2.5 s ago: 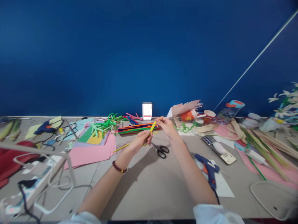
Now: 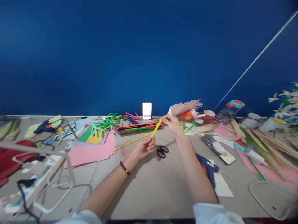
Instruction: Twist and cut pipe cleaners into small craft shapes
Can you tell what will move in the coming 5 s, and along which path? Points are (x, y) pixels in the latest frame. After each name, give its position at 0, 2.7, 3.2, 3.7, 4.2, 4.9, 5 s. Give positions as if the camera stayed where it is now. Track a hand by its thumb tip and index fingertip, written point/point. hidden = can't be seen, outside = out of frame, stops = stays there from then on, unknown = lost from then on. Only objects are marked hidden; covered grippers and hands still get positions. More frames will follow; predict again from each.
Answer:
yellow pipe cleaner: (156, 129) (154, 140) stops
yellow pipe cleaner: (134, 141) (134, 141) (144, 132) (162, 125) (166, 124) (148, 151) (147, 150)
left hand: (152, 138)/(154, 140) (141, 136)/(144, 133) (143, 134)/(146, 131) (144, 134)/(147, 132) (143, 131)/(143, 133) (145, 133)/(144, 133) (146, 133)/(145, 132)
right hand: (161, 118)/(161, 120) (203, 158)/(226, 118) (157, 127)/(156, 129) (182, 115)/(182, 116) (188, 114)/(188, 113) (148, 132)/(150, 131) (147, 133)/(149, 132)

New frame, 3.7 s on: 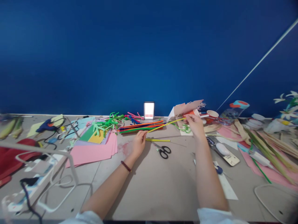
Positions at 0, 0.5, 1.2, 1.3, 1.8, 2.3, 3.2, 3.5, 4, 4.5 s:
yellow pipe cleaner: (165, 125) (169, 124) (151, 151) (149, 150) (150, 149) (149, 149) (148, 151) (147, 149) (150, 141) (156, 132)
left hand: (146, 134)/(149, 132) (145, 131)/(145, 133) (147, 132)/(146, 132) (148, 133)/(147, 132) (150, 134)/(148, 133) (150, 134)/(148, 133) (150, 136)/(149, 134) (150, 133)/(154, 138) (152, 136)/(153, 141) (154, 136)/(154, 142)
right hand: (185, 115)/(185, 116) (191, 114)/(191, 113) (150, 132)/(153, 131) (149, 133)/(151, 132) (149, 133)/(150, 131) (148, 132)/(150, 131) (149, 133)/(151, 133) (150, 132)/(152, 133) (155, 129)/(156, 129) (159, 126)/(160, 127)

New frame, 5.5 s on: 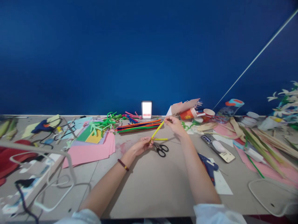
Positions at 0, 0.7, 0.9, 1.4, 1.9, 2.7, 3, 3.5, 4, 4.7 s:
yellow pipe cleaner: (159, 139) (159, 139) (159, 139) (159, 139) (159, 139) (157, 140) (156, 135) (143, 130) (146, 130) (148, 128)
yellow pipe cleaner: (157, 130) (158, 130) (158, 129) (156, 129) (152, 132) (159, 126) (161, 124) (162, 119) (157, 121) (155, 120)
left hand: (152, 138)/(153, 141) (153, 139)/(152, 142) (152, 138)/(151, 142) (150, 136)/(149, 136) (147, 133)/(146, 134) (148, 140)/(150, 140) (148, 140)/(149, 141) (146, 138)/(146, 137) (148, 139)/(146, 137) (148, 139)/(148, 132)

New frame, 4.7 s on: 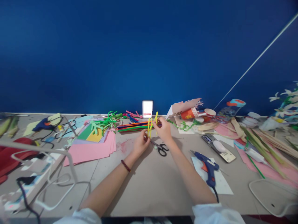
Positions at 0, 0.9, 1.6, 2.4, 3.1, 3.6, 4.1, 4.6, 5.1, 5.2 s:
yellow pipe cleaner: (149, 128) (140, 127) (139, 127) (133, 127) (137, 128) (134, 128) (133, 129) (129, 134) (129, 137) (129, 138)
yellow pipe cleaner: (156, 119) (141, 127) (142, 128) (152, 130) (144, 130) (144, 129) (150, 130) hidden hidden hidden
left hand: (149, 138)/(148, 131) (147, 133)/(144, 130) (143, 131)/(141, 129) (138, 128)/(135, 127) (144, 130)/(142, 129) (143, 130)/(142, 128) (148, 134)/(149, 132) (147, 135)/(149, 133) (148, 137)/(150, 137) (148, 137)/(149, 138)
right hand: (154, 122)/(156, 123) (146, 131)/(147, 130) (147, 132)/(146, 133) (157, 134)/(157, 134) (147, 135)/(149, 137) (149, 130)/(149, 133) (152, 130)/(152, 132) (151, 134)/(151, 136) stops

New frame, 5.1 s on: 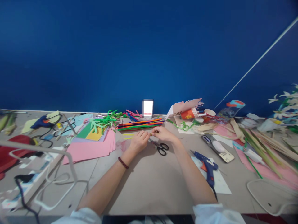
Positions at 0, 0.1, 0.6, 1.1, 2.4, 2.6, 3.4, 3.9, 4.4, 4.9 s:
yellow pipe cleaner: (129, 136) (129, 137) (129, 138) (129, 139) (125, 126) (125, 131) (140, 135) (153, 140) (148, 131) (148, 131)
yellow pipe cleaner: hidden hidden (170, 130) hidden (153, 129) (153, 130) (155, 140) (159, 142) (163, 143) (161, 142)
left hand: (148, 136)/(150, 136) (148, 136)/(149, 137) (147, 131)/(147, 135) (148, 131)/(149, 133) (144, 129)/(145, 131) (144, 130)/(145, 133) (144, 131)/(145, 130) stops
right hand: (152, 134)/(152, 136) (152, 133)/(152, 135) (150, 130)/(149, 133) (151, 130)/(150, 131) (149, 129)/(149, 130) (149, 130)/(149, 131) (149, 130)/(148, 132) (148, 133)/(148, 132) (147, 131)/(148, 130) (146, 130)/(148, 130)

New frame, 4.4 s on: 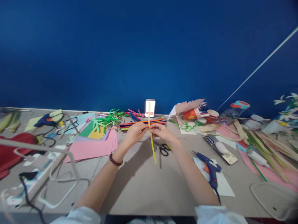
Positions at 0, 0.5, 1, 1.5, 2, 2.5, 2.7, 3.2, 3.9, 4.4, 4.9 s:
left hand: (147, 128)/(149, 129) (148, 129)/(149, 130) (150, 129)/(150, 132) (151, 128)/(150, 130) (154, 133)/(152, 135) (151, 133)/(150, 139) (153, 131)/(151, 137) (152, 132)/(149, 137) (152, 131)/(151, 137) (152, 131)/(151, 135) (151, 129)/(149, 134)
right hand: (149, 131)/(150, 129) (148, 130)/(150, 130) (149, 127)/(153, 128) (151, 124)/(155, 126) (149, 128)/(152, 129) (148, 129)/(151, 130) (150, 125)/(153, 128) (152, 125)/(156, 128) (151, 127)/(153, 129) (151, 128)/(152, 128) (151, 129)/(151, 130)

